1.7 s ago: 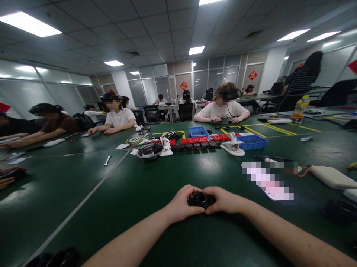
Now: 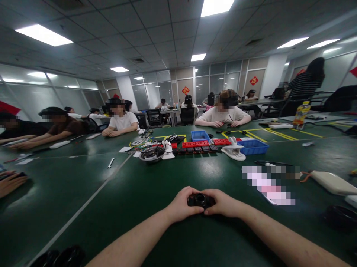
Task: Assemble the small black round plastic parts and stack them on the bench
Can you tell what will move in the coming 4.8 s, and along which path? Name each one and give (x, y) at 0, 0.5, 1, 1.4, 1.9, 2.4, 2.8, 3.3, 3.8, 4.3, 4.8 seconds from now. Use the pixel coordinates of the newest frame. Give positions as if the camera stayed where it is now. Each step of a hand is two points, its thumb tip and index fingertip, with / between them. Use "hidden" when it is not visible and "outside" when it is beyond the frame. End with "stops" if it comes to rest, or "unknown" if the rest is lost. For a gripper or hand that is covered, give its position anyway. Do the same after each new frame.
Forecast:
black round plastic threaded body: (200, 200) (201, 199) (200, 197) (197, 193) (198, 196) (199, 200) (200, 199) (199, 199) (197, 193) (200, 199) (200, 200)
black plastic ring nut: (201, 201) (202, 200) (201, 199) (197, 194) (199, 198) (200, 201) (201, 201) (201, 200) (197, 195) (200, 200) (201, 201)
left hand: (203, 211)/(201, 197) (203, 208)/(204, 195) (203, 206)/(199, 195) (201, 200)/(196, 191) (200, 206)/(199, 193) (202, 212)/(202, 196) (202, 212)/(202, 196) (204, 211)/(200, 196) (202, 202)/(196, 192) (203, 210)/(200, 196) (203, 211)/(202, 197)
right hand: (206, 214)/(199, 200) (206, 214)/(201, 204) (204, 213)/(204, 202) (198, 201)/(203, 198) (205, 212)/(197, 195) (206, 215)/(201, 206) (206, 214)/(200, 205) (205, 215)/(203, 202) (198, 206)/(202, 198) (206, 216)/(200, 202) (206, 217)/(201, 204)

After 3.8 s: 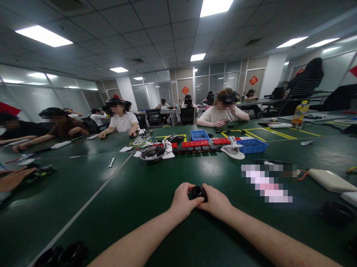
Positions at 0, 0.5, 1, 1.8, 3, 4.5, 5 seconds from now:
left hand: (201, 199)/(196, 190) (203, 207)/(200, 194) (203, 208)/(201, 194) (203, 208)/(201, 195) (202, 206)/(200, 192) (203, 206)/(199, 192) (200, 201)/(197, 190)
right hand: (198, 204)/(202, 195) (205, 213)/(200, 200) (205, 213)/(201, 202) (206, 212)/(201, 202) (206, 210)/(199, 199) (203, 211)/(205, 198) (199, 207)/(199, 191)

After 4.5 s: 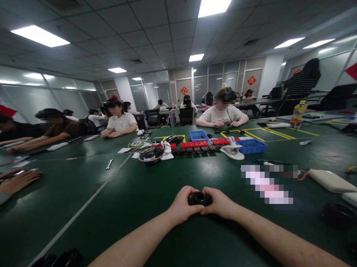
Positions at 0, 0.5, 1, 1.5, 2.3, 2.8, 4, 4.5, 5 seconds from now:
right hand: (203, 214)/(204, 200) (199, 210)/(198, 193) (206, 214)/(199, 202) (205, 213)/(199, 203) (205, 213)/(200, 203) (198, 205)/(203, 198) (207, 218)/(202, 206) (206, 218)/(202, 206) (204, 217)/(204, 203)

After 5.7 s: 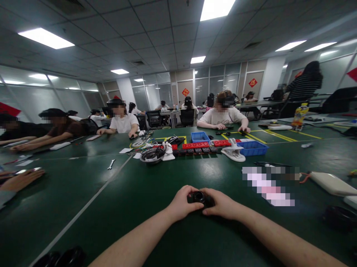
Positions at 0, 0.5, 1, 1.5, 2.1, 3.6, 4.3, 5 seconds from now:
left hand: (202, 206)/(199, 195) (205, 211)/(202, 198) (204, 211)/(202, 198) (206, 210)/(201, 197) (203, 206)/(199, 195) (206, 215)/(202, 201) (205, 208)/(200, 197) (204, 211)/(200, 197)
right hand: (205, 215)/(199, 196) (207, 216)/(201, 204) (207, 215)/(201, 205) (205, 217)/(206, 204) (201, 213)/(202, 200) (208, 219)/(203, 206) (201, 214)/(205, 202) (206, 217)/(202, 203)

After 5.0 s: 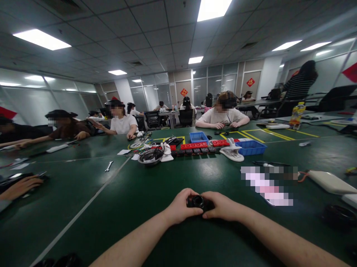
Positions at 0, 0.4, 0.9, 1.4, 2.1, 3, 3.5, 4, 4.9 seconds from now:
left hand: (202, 212)/(198, 199) (203, 215)/(200, 201) (203, 215)/(200, 201) (204, 215)/(200, 200) (201, 205)/(196, 196) (203, 216)/(199, 201) (204, 216)/(200, 201) (202, 206)/(196, 196) (203, 219)/(201, 203)
right hand: (205, 218)/(200, 205) (206, 219)/(201, 208) (206, 219)/(201, 208) (205, 219)/(201, 207) (196, 208)/(202, 202) (207, 219)/(201, 208) (206, 220)/(202, 208) (198, 210)/(203, 202) (208, 224)/(201, 210)

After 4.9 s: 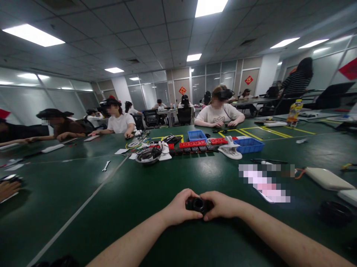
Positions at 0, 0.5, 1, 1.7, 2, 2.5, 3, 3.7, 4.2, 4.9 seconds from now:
black round plastic threaded body: (198, 204) (198, 204) (198, 202) (194, 195) (197, 201) (199, 202) (198, 201) (195, 194) (195, 197) (191, 197)
black plastic ring nut: (199, 205) (199, 205) (199, 204) (196, 196) (198, 203) (199, 204) (198, 202) (195, 195) (195, 195) (199, 190)
left hand: (201, 217)/(199, 202) (201, 218)/(198, 202) (203, 216)/(198, 201) (198, 204)/(194, 194) (201, 213)/(197, 199) (204, 216)/(198, 202) (204, 214)/(198, 200) (199, 201)/(193, 194) (200, 214)/(193, 184) (200, 208)/(194, 197)
right hand: (206, 222)/(199, 209) (205, 221)/(200, 209) (204, 220)/(203, 207) (197, 212)/(200, 201) (205, 217)/(197, 201) (205, 218)/(199, 208) (203, 218)/(201, 204) (196, 203)/(201, 200) (202, 199)/(202, 190) (198, 198)/(197, 184)

